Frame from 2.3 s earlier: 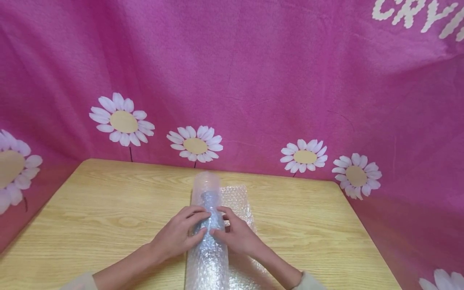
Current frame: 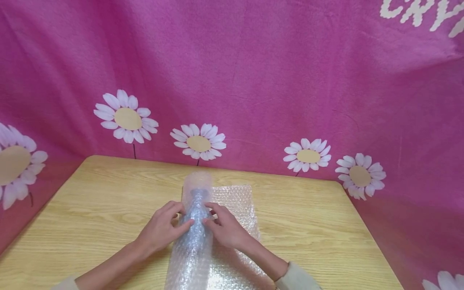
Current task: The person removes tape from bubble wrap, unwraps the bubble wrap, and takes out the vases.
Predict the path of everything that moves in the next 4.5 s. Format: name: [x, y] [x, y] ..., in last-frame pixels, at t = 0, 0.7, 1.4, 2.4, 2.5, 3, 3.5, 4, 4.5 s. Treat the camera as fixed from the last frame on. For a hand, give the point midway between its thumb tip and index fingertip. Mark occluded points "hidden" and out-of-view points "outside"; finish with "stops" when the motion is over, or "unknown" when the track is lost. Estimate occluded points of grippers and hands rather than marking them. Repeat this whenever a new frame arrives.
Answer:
light blue ceramic vase: [196, 220] [192, 220] [190, 219] [184, 219] [184, 219] [182, 219] [180, 219] [178, 219] [173, 221]
clear bubble wrap sheet: [208, 237] [207, 237] [206, 238] [205, 238] [205, 238] [204, 238] [203, 238] [202, 239] [199, 239]
left hand: [194, 217] [192, 210] [193, 211] [186, 211] [185, 211] [181, 211] [179, 212] [175, 213] [168, 213]
right hand: [207, 208] [202, 208] [198, 207] [194, 206] [193, 207] [194, 207] [190, 210] [185, 210] [177, 209]

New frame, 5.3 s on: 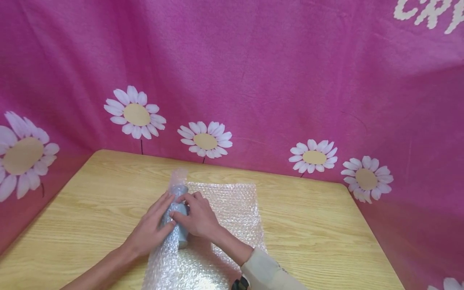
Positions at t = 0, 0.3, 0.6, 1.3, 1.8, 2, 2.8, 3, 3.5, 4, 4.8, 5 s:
right hand: [179, 205] [181, 205] [187, 204] [209, 224] [226, 237] [231, 238] [230, 251] unknown

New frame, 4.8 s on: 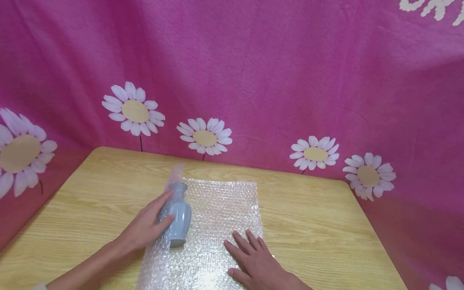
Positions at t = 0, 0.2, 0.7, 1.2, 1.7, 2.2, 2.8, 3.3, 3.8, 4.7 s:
left hand: [178, 200] [178, 199] [176, 199] [170, 198] [165, 200] [161, 201] [157, 201] [152, 201] [148, 201] [140, 201]

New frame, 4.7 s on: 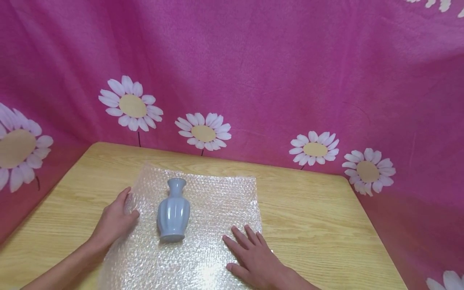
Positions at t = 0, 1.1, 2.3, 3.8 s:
left hand: [139, 197] [148, 199] [161, 192] [180, 197]

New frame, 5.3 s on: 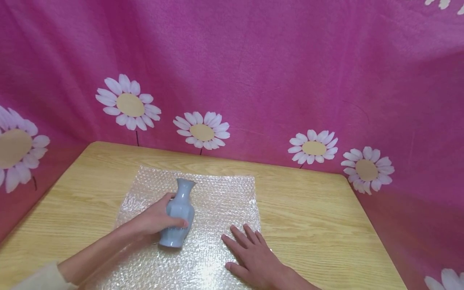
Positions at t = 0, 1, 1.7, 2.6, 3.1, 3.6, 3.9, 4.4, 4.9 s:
light blue ceramic vase: [179, 214] [178, 218] [179, 190] [178, 158] [175, 150] [172, 148] stops
left hand: [188, 208] [187, 211] [189, 185] [184, 155] [182, 149] [179, 146] stops

